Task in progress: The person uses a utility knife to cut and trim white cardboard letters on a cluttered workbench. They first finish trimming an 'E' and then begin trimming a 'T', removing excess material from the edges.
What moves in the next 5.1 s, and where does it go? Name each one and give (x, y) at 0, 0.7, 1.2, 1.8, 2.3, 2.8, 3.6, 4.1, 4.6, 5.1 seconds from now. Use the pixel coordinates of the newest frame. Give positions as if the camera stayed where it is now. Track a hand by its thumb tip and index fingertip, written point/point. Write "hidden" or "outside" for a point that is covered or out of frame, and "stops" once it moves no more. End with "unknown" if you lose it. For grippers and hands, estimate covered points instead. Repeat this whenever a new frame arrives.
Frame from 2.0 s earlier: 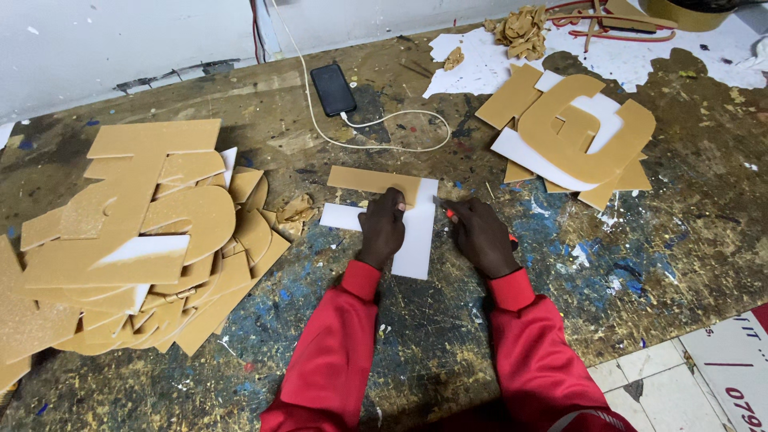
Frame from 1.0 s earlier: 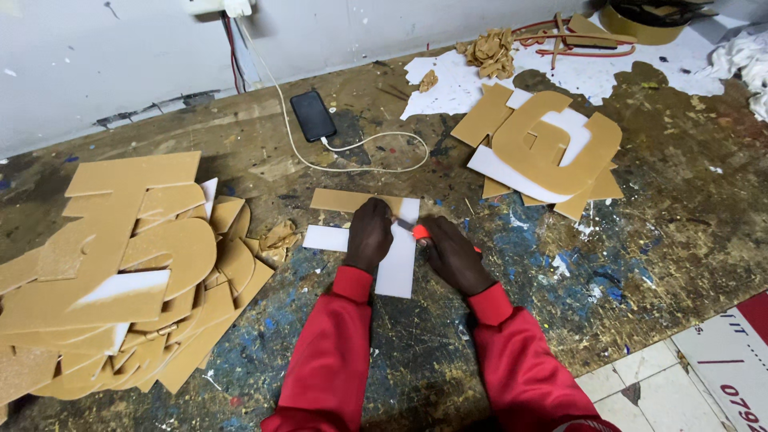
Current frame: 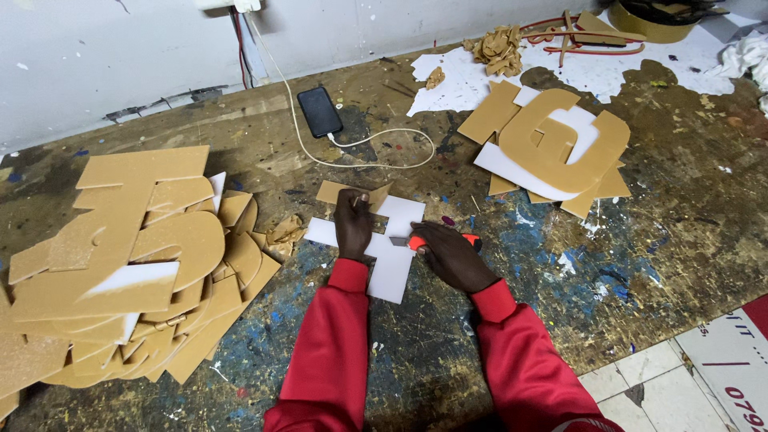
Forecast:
white letter F cutout: (379, 240) (378, 238) (381, 238) (374, 237) (374, 238) (371, 234) (408, 262) (430, 260) stops
orange utility knife: (439, 242) (438, 242) (437, 245) (435, 245) (427, 244) (408, 283) (427, 251) (432, 251) (435, 247) (436, 243)
brown backing paper strip: (356, 196) (337, 188) (329, 209) hidden hidden (283, 231) stops
left hand: (361, 193)/(359, 198) (329, 193)/(328, 194) (316, 203)/(325, 207) (284, 221)/(285, 222) (298, 206)/(295, 191) (333, 215)/(324, 187) (344, 251)/(345, 228) (366, 260)/(373, 236) (368, 258)/(375, 251) (369, 256)/(377, 253)
right hand: (420, 248)/(411, 234) (417, 248)/(409, 234) (418, 251)/(410, 237) (415, 252)/(408, 237) (406, 250)/(400, 229) (373, 307)/(361, 273) (418, 260)/(408, 228) (410, 256)/(394, 244) (421, 263)/(402, 259) (424, 260)/(408, 259)

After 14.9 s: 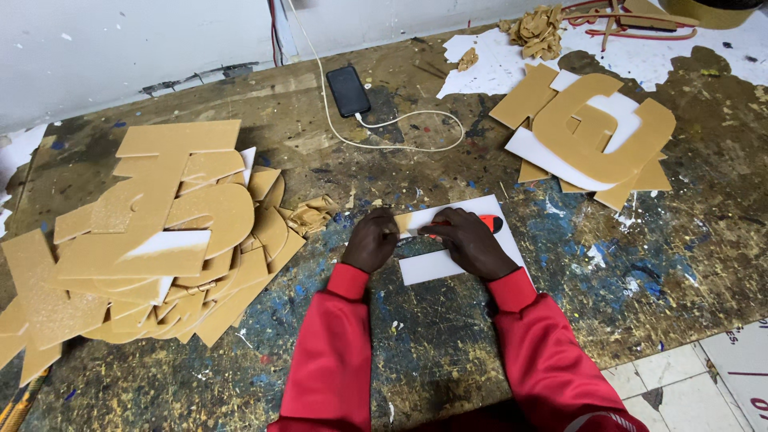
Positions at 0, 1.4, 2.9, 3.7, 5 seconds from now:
left hand: (398, 235)/(396, 236) (395, 224)/(396, 221) (386, 243)/(403, 239) stops
right hand: (437, 240)/(425, 234) (436, 241)/(424, 236) (450, 247)/(426, 244) (449, 251)/(424, 244) (442, 247)/(421, 242)

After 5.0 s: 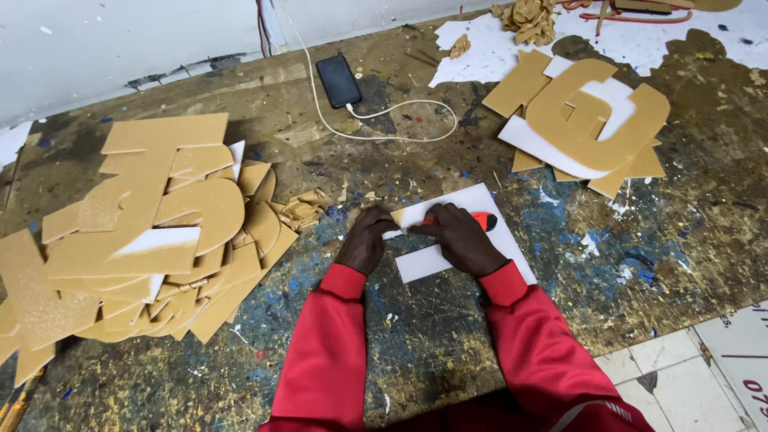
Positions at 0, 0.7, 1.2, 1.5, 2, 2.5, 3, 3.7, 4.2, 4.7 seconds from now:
left hand: (383, 233)/(401, 229) (395, 222)/(399, 223) (393, 214)/(395, 217) (379, 208)/(383, 209) (386, 207)/(389, 209) (387, 217)/(401, 215) stops

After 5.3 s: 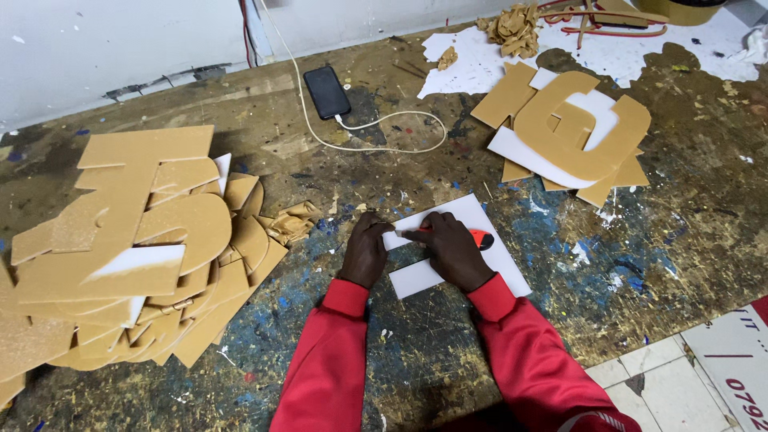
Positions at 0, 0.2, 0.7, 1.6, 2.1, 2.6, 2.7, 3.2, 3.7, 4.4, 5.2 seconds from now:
left hand: (380, 234)/(394, 231) (380, 233)/(395, 229) (383, 232)/(397, 231) (384, 232)/(398, 227) (382, 232)/(396, 224) (381, 224)/(390, 218) (382, 221)/(391, 216) (395, 216)/(393, 218) (395, 221)/(399, 222) (297, 191)/(308, 186) (292, 205)/(289, 189)
right hand: (433, 253)/(410, 239) (436, 251)/(411, 241) (436, 257)/(409, 235) (434, 253)/(409, 236) (434, 253)/(406, 230) (427, 242)/(401, 227) (428, 238)/(405, 225) (437, 240)/(419, 232) (437, 246)/(408, 233) (423, 243)/(410, 238) (420, 234)/(412, 225)

